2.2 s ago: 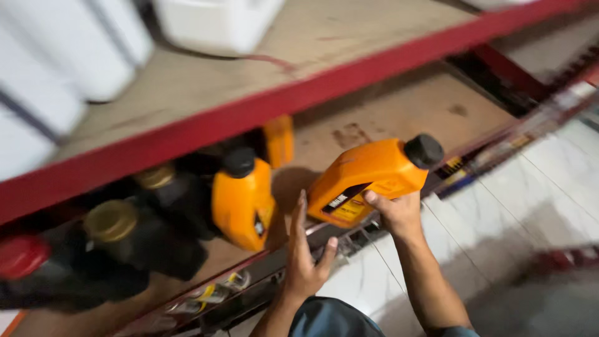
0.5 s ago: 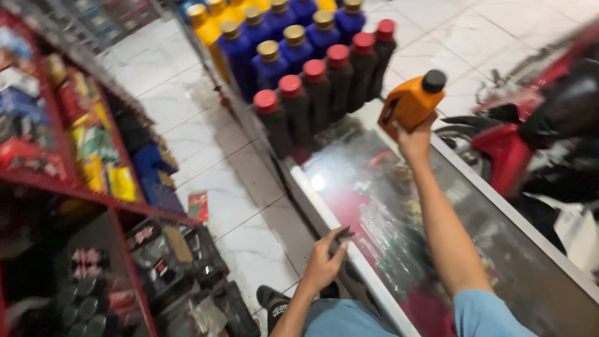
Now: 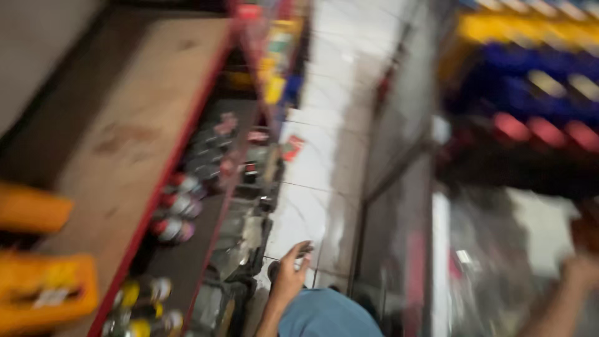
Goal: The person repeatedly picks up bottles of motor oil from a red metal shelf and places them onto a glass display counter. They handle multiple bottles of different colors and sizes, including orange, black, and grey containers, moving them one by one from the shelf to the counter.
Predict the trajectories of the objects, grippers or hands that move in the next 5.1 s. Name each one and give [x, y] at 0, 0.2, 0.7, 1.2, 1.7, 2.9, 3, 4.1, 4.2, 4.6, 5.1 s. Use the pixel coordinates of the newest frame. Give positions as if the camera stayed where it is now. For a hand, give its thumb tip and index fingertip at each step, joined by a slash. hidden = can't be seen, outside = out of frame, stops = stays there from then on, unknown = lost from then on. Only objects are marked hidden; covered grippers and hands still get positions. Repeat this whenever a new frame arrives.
orange oil bottle with black cap: [30, 209] [30, 209] [30, 209] outside [54, 176] [497, 309] [519, 315] [593, 235] outside outside outside
orange oil bottle with black cap: [42, 288] [42, 288] [42, 288] [28, 271] [30, 286] hidden hidden hidden hidden hidden hidden
left hand: [310, 256]/[310, 243] [285, 253]/[283, 239] [96, 310]/outside [80, 291]/outside [86, 305]/outside [444, 278]/[447, 248] [469, 282]/[463, 243] [490, 243]/[509, 218] [489, 243]/[508, 218] [490, 241]/[505, 218] [438, 225]/[443, 215]

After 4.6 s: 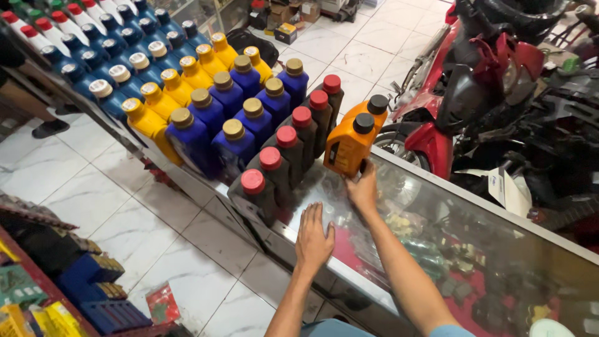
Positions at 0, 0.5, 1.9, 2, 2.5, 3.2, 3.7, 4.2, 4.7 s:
orange oil bottle with black cap: hidden hidden outside outside outside [331, 254] [376, 237] [359, 214] [337, 174]
left hand: [331, 222]/[319, 202] [303, 255]/[297, 241] outside outside outside [342, 331]/[305, 288] [361, 269]/[336, 234] [324, 230]/[326, 202] [316, 210]/[306, 180]
right hand: [344, 173]/[364, 157] [341, 173]/[374, 155] outside outside outside [333, 278]/[329, 246] [368, 260]/[368, 236] [356, 243]/[360, 231] [330, 199]/[343, 185]

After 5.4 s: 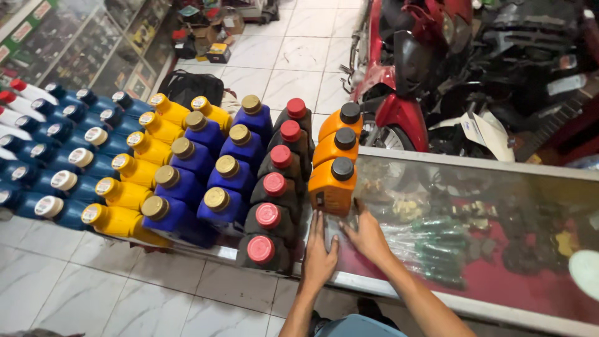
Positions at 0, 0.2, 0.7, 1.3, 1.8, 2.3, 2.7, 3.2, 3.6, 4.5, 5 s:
black Yamalube bottle with gold cap: hidden hidden hidden hidden hidden hidden hidden hidden outside outside [445, 269]
left hand: [336, 237]/[319, 211] [334, 235]/[317, 212] [317, 295]/[316, 287] outside outside unknown
right hand: [342, 223]/[356, 197] [351, 246]/[362, 215] [364, 262]/[367, 230] outside outside unknown

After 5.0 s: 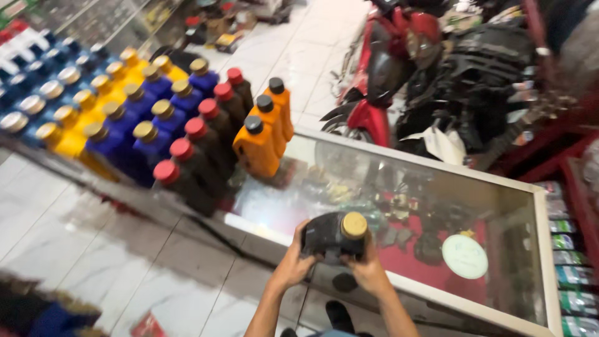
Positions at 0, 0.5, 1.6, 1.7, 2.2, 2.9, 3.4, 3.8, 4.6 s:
black Yamalube bottle with gold cap: [334, 237] [334, 204] [317, 121] [320, 123] hidden hidden hidden hidden [316, 123]
left hand: [321, 259]/[310, 220] [310, 226]/[300, 201] [280, 219]/[275, 214] [279, 237]/[276, 232] outside outside outside outside outside
right hand: [340, 258]/[354, 224] [330, 227]/[338, 208] [310, 144]/[331, 118] [310, 143]/[330, 117] unknown

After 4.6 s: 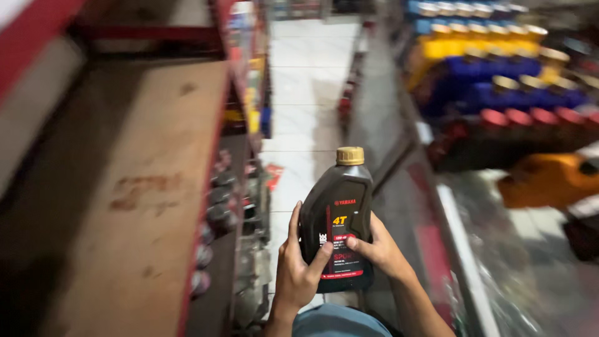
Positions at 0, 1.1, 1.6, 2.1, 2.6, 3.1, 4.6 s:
black Yamalube bottle with gold cap: [338, 223] [529, 308] [548, 297] [562, 296] [573, 290] [577, 273] hidden
left hand: [329, 243]/[300, 201] [498, 300]/[536, 271] [502, 239]/[508, 236] [506, 237]/[508, 232] [506, 234]/[507, 230] [502, 228]/[502, 225] [273, 252]/[272, 244]
right hand: [347, 240]/[346, 210] [503, 322]/[542, 321] [534, 300]/[566, 307] [565, 308]/[582, 305] [575, 300]/[594, 296] [556, 274]/outside [324, 179]/[337, 164]

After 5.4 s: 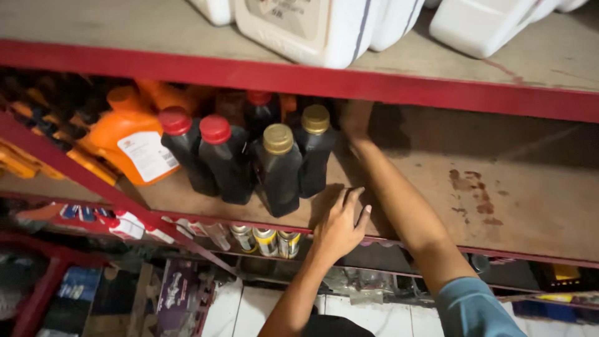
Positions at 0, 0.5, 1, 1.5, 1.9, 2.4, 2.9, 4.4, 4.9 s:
black Yamalube bottle with gold cap: hidden [373, 131] [451, 266] outside outside outside outside outside hidden
left hand: [369, 207]/[362, 185] [371, 206]/[357, 176] [411, 279]/[411, 237] outside outside outside outside outside outside
right hand: [340, 91]/[363, 71] [388, 127]/[408, 108] [474, 282]/[496, 263] outside outside outside outside outside unknown

